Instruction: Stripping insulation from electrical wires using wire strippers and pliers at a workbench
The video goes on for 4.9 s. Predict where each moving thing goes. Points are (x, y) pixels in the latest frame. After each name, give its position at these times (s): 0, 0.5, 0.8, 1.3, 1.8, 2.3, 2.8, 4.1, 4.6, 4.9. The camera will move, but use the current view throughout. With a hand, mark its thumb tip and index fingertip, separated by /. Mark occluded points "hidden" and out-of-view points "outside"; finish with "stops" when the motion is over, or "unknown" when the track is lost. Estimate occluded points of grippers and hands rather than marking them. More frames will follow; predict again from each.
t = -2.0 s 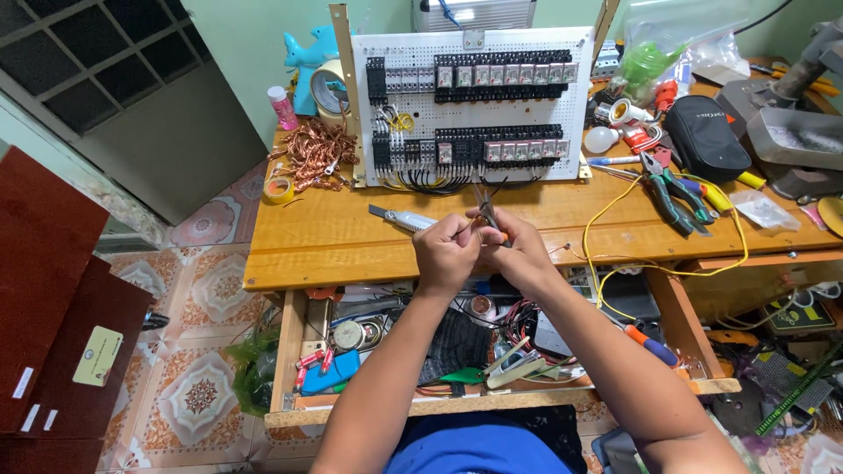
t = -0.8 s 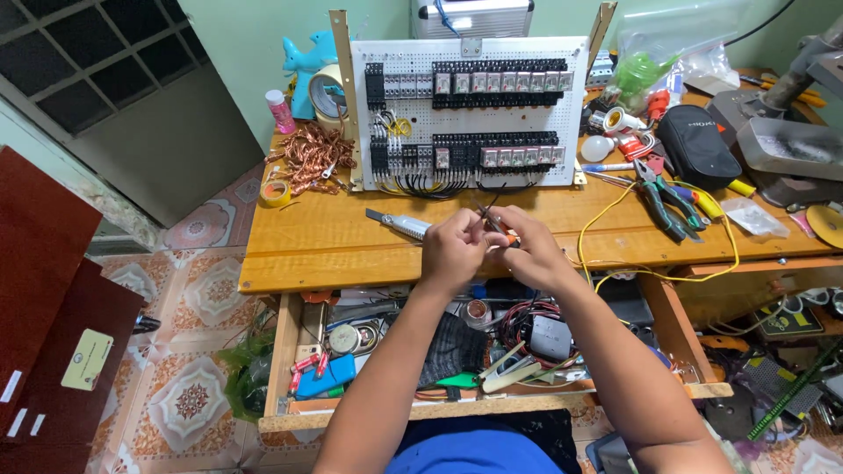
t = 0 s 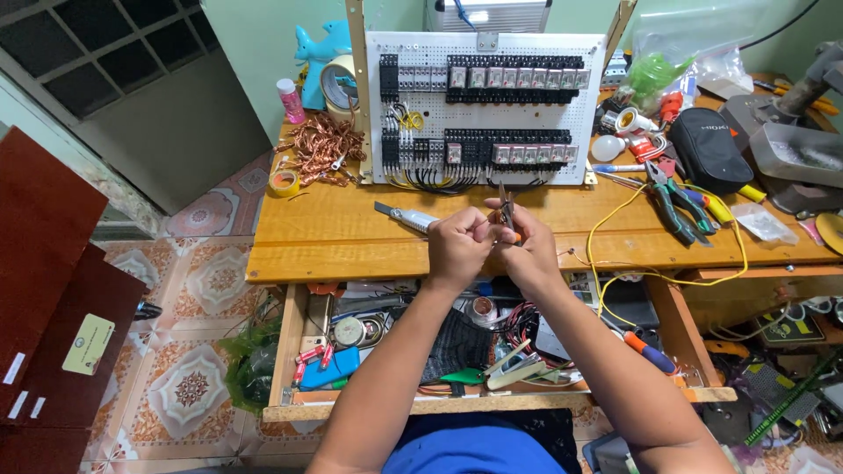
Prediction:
orange-handled wire snips: (508, 219) (523, 215) (592, 172) (378, 143) (264, 119) (248, 149) (532, 185) (697, 246) (689, 254) (683, 259)
thin black insulated wire: (493, 228) (499, 223) (468, 230) (340, 267) (309, 273) (344, 261) (411, 240) (426, 243) (421, 247) (419, 246)
left hand: (507, 223)/(480, 241) (508, 223)/(483, 245) (497, 227)/(456, 252) (267, 214)/(285, 224) (242, 259)/(259, 259) (242, 255)/(255, 255) (242, 238)/(241, 237) (268, 251)/(258, 245) (247, 247)/(248, 250) (250, 241)/(248, 247)
right hand: (502, 250)/(488, 209) (498, 242)/(504, 195) (553, 197)/(580, 148) (407, 165)/(394, 154) (263, 160)/(267, 146) (294, 159)/(278, 138) (534, 208)/(514, 172) (676, 260)/(679, 225) (670, 272)/(669, 236) (665, 274)/(665, 239)

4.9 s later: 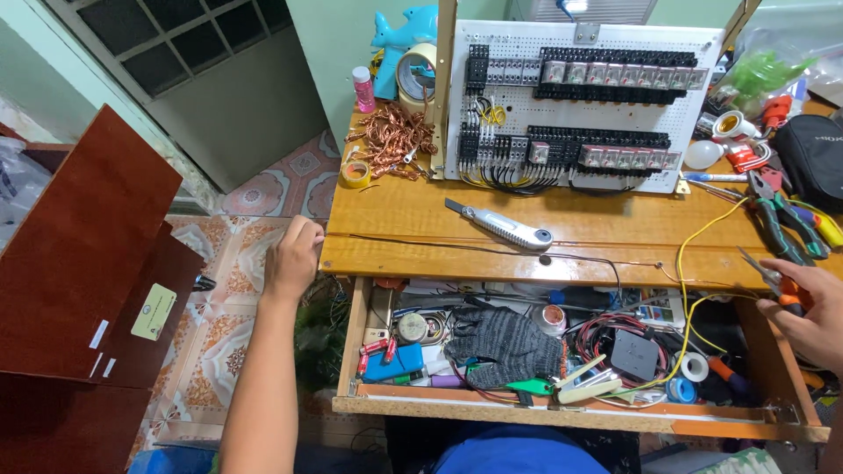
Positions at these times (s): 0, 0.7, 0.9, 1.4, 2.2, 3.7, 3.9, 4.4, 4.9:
orange-handled wire snips: (785, 286) (773, 253) (770, 244) (765, 246) (724, 234) (720, 250) stops
silver utility knife: (503, 226) (503, 226) (503, 226) (503, 226) (503, 226) (503, 226) (503, 226) (503, 226) (488, 218)
thin black insulated wire: (487, 250) (487, 248) (486, 249) (484, 245) (486, 245) (436, 259) (434, 266) (444, 263) (475, 256)
left hand: (319, 234)/(317, 239) (314, 229)/(316, 239) (313, 238)/(316, 244) (314, 219)/(317, 224) (291, 213)/(293, 219) (354, 228)/(370, 226) (345, 223)/(352, 223) (297, 227)/(304, 228) (307, 231)/(308, 233)
right hand: (761, 301)/(765, 262) (759, 271)/(755, 230) (759, 265)/(759, 225) (755, 269)/(754, 224) (719, 258)/(720, 216) (444, 260)/(443, 263) (444, 269)/(445, 273) (452, 267)/(448, 266) (497, 226)/(499, 200)

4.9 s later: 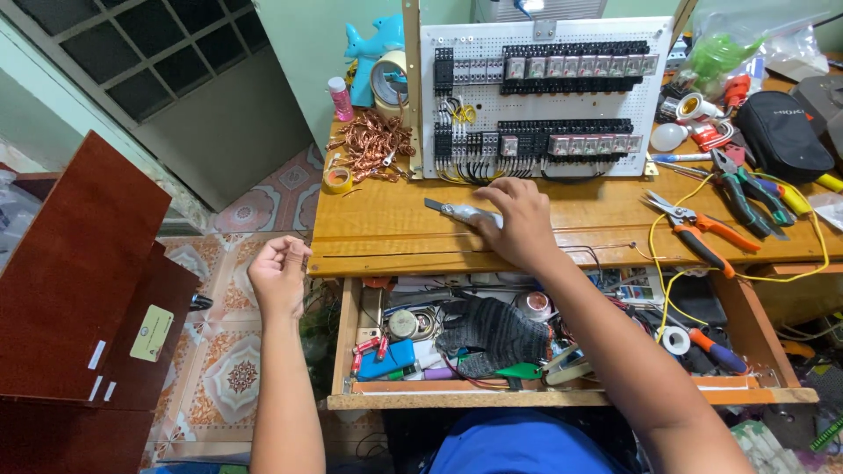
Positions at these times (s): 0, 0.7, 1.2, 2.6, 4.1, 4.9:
silver utility knife: (472, 215) (445, 210) (399, 228) (347, 256) (345, 256) (339, 256)
thin black insulated wire: (461, 252) (453, 253) (414, 255) (512, 252) (522, 252) (531, 252)
right hand: (479, 220)/(479, 195) (446, 220)/(444, 202) (405, 237)/(393, 221) (356, 259)/(341, 250) (350, 256)/(333, 250) (348, 253)/(336, 252)

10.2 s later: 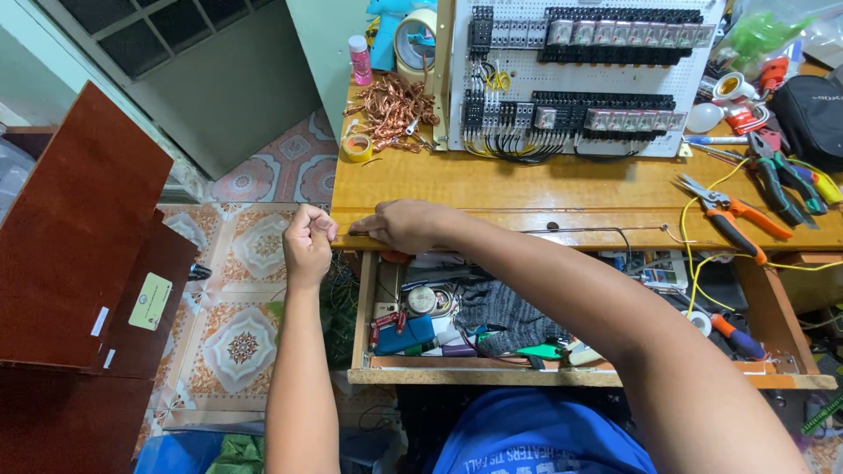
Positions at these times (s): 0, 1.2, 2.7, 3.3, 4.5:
silver utility knife: (364, 233) (367, 232) (381, 223) (468, 184) (489, 180)
thin black insulated wire: (553, 230) (542, 232) (558, 231) (425, 236) (551, 255)
left hand: (323, 209)/(329, 230) (325, 210)/(331, 233) (324, 208)/(331, 231) (340, 201)/(352, 213) (570, 219)/(574, 220)
right hand: (371, 231)/(353, 229) (374, 233)/(356, 231) (389, 227)/(371, 217) (435, 203)/(423, 180) (563, 215)/(562, 207)

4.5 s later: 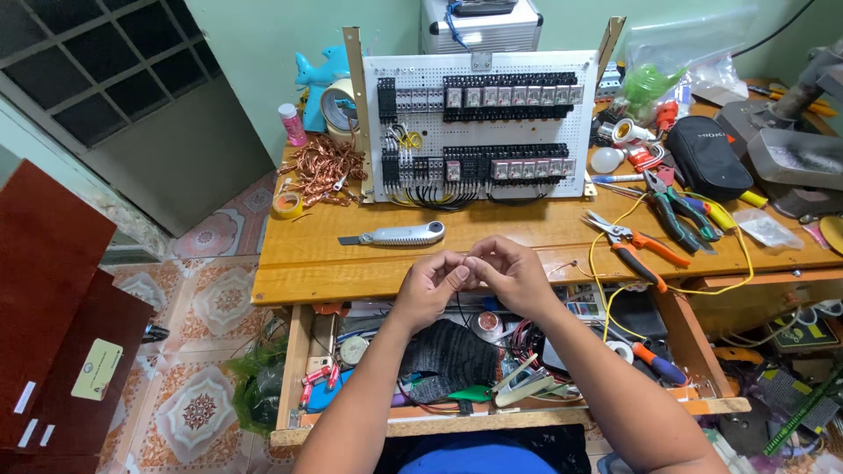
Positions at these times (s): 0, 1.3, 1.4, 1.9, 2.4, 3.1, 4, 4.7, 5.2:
thin black insulated wire: (460, 300) (461, 307) (458, 306) (458, 298) (470, 286) (463, 309) (458, 301) (462, 309) hidden
left hand: (473, 265)/(478, 265) (466, 265)/(469, 277) (464, 264)/(467, 276) (460, 261)/(452, 275) (466, 265)/(459, 280) (442, 255)/(448, 266) (447, 282)/(441, 298) (440, 276)/(439, 291) (383, 324)/(379, 342)
right hand: (468, 262)/(468, 254) (467, 251)/(469, 253) (468, 251)/(473, 258) (468, 247)/(472, 258) (483, 236)/(486, 244) (488, 233)/(491, 243) (500, 211)/(504, 220) (488, 234)/(495, 241) (736, 173)/(675, 156)

